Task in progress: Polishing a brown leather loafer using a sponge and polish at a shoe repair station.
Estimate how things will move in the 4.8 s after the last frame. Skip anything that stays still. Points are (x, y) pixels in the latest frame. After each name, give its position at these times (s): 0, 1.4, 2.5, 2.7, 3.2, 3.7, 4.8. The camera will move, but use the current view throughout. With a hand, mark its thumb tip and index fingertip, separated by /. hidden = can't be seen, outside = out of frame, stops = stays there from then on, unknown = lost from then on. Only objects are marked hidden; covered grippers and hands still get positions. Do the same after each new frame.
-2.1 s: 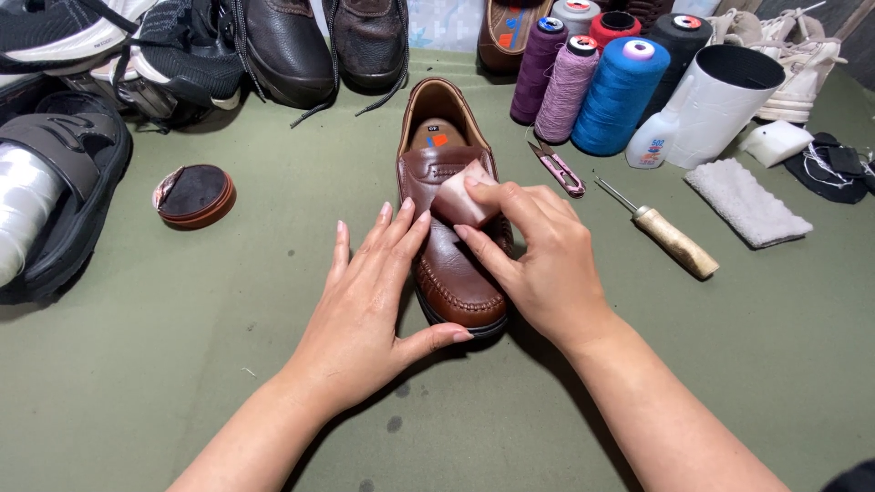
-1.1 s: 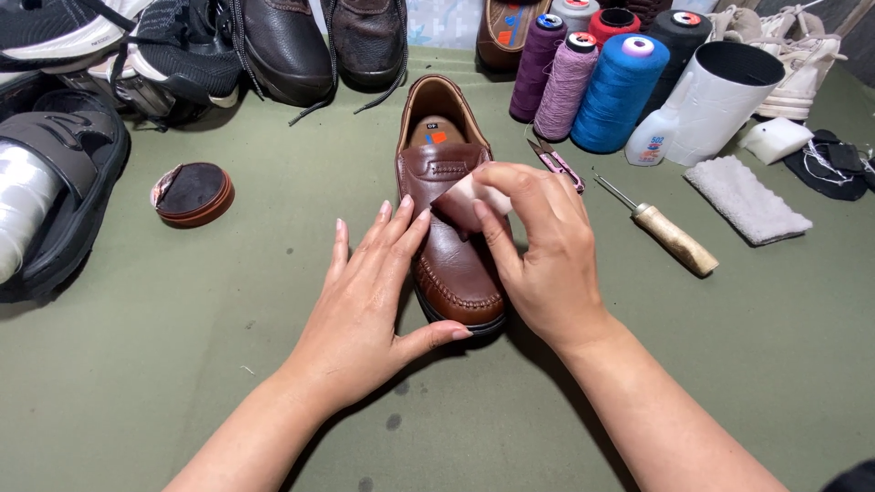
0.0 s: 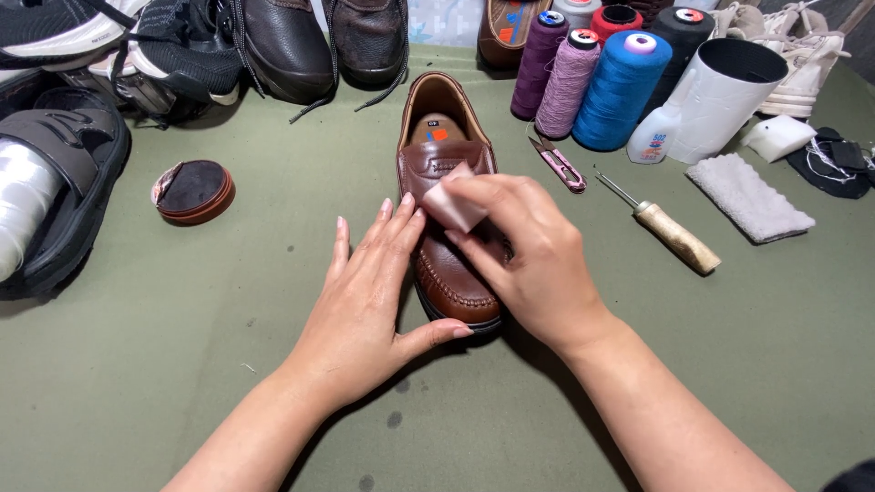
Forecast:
polish-stained sponge: (453, 200) (468, 196) (462, 197) (464, 195) (463, 196) (467, 193) (473, 190)
left hand: (467, 332)/(423, 210) (466, 332)/(432, 216) (466, 332)/(432, 216) (467, 333)/(433, 216) (467, 331)/(441, 216) stops
right hand: (454, 227)/(450, 187) (467, 217)/(462, 183) (462, 223)/(459, 183) (466, 220)/(463, 178) (464, 222)/(459, 184) (469, 218)/(465, 179) (474, 215)/(470, 176)

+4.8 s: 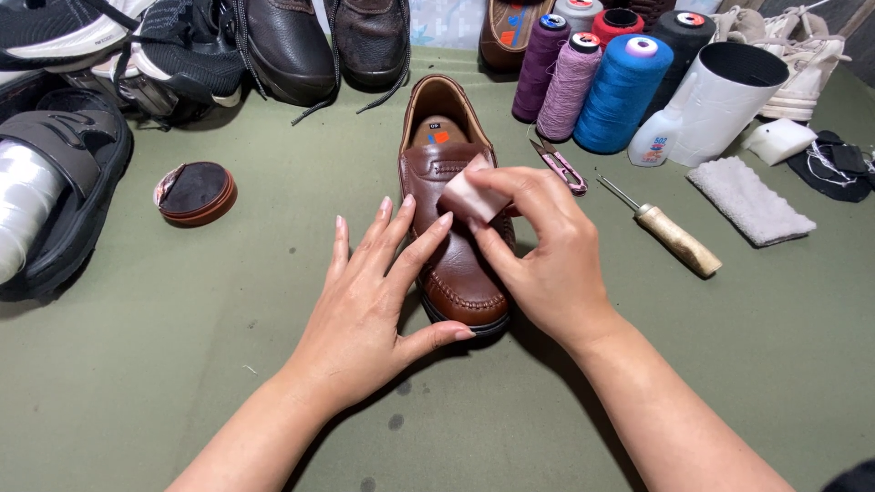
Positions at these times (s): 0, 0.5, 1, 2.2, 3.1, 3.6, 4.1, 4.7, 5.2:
brown leather loafer: (451, 209) (451, 209) (451, 210) (451, 201) (430, 198) (418, 200) (411, 201) (405, 195) (392, 170)
polish-stained sponge: (474, 193) (474, 193) (476, 191) (530, 169) (551, 151) (539, 161) (540, 166) (533, 173) (537, 161)
left hand: (468, 334)/(446, 221) (469, 334)/(447, 221) (468, 334)/(446, 222) (479, 333)/(402, 217) (474, 312)/(383, 211) (410, 258)/(349, 183) (398, 256)/(344, 178) (427, 247)/(401, 239) (357, 217)/(341, 190)
right hand: (475, 217)/(472, 178) (474, 215)/(474, 178) (478, 216)/(476, 176) (549, 183)/(521, 175) (577, 162)/(530, 144) (571, 162)/(508, 142) (570, 166)/(507, 152) (564, 169)/(510, 155) (568, 162)/(520, 143)

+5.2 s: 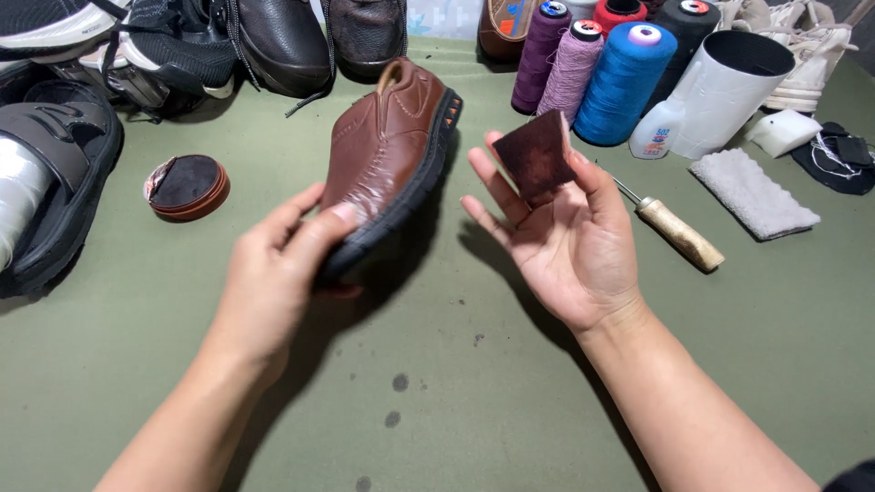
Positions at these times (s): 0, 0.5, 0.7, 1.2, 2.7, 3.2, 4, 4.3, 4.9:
brown leather loafer: (387, 164) (374, 179) (371, 171) (380, 181) (420, 199) stops
polish-stained sponge: (536, 154) (533, 157) (528, 158) (557, 137) (492, 174) (489, 175) (483, 180) (485, 177) (508, 165)
left hand: (350, 212)/(334, 185) (310, 207)/(231, 145) (317, 212)/(231, 150) (277, 181)/(258, 181) (400, 259)/(361, 170) (396, 252)/(391, 179) stops
right hand: (567, 154)/(518, 135) (562, 162)/(552, 132) (556, 166)/(545, 131) (582, 150)/(586, 133) (484, 202)/(504, 131) (483, 203)/(505, 132) (477, 208)/(495, 141) (480, 203)/(497, 138) (505, 193)/(526, 122)

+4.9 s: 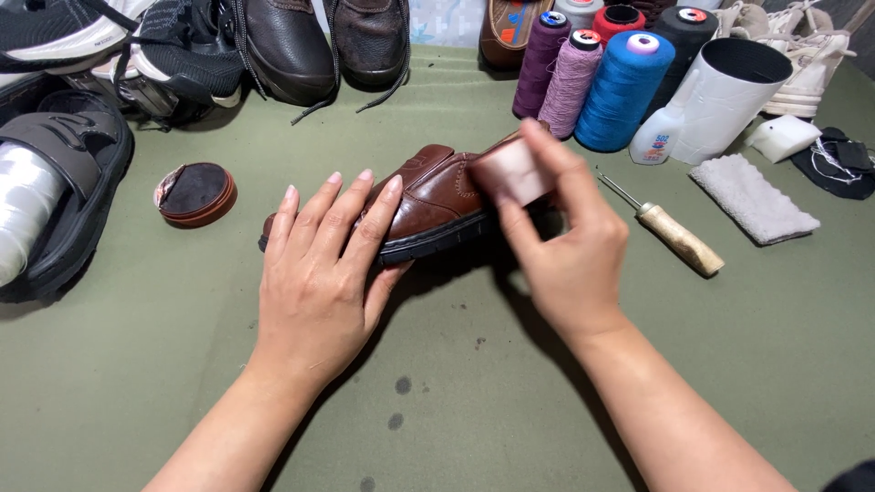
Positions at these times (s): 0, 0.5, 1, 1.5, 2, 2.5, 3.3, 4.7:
polish-stained sponge: (510, 171) (490, 182) (527, 166) (480, 189) (556, 157) (583, 154) (584, 152) (566, 149)
right hand: (507, 198)/(528, 130) (485, 209)/(505, 144) (522, 192)/(545, 127) (476, 213)/(488, 155) (554, 179)/(583, 121) (579, 171)/(615, 120) (576, 165)/(617, 120) (550, 169)/(597, 115)

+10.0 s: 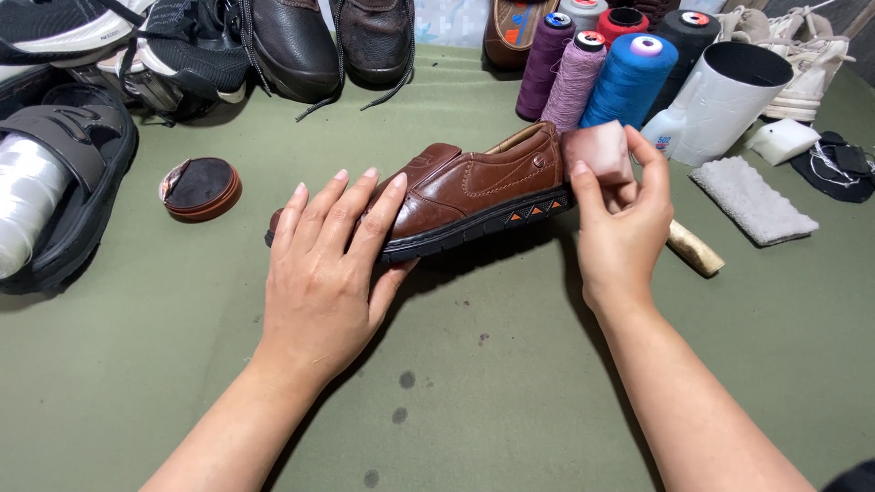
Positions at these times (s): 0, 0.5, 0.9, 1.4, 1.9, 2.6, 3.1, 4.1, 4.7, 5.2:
brown leather loafer: (427, 201) (429, 202) (435, 194) (434, 217) (435, 210) (434, 193) (436, 211) stops
polish-stained sponge: (596, 153) (603, 163) (615, 154) (623, 153) (614, 152) (607, 149) (604, 148) (598, 155) (580, 152) (584, 155)
left hand: (405, 253)/(399, 185) (408, 264)/(358, 186) (401, 256)/(347, 205) (378, 236)/(327, 197) (399, 239)/(357, 181) (425, 277)/(352, 168) (400, 254)/(353, 207) (407, 263)/(348, 205) (399, 266)/(351, 208) (399, 265)/(352, 209)
right hand: (581, 167)/(622, 135) (604, 173)/(609, 174) (628, 164)/(627, 168) (636, 167)/(628, 163) (626, 163)/(623, 160) (625, 158)/(622, 161) (629, 158)/(609, 136) (605, 167)/(602, 156) (563, 171)/(605, 122) (564, 167)/(607, 130)

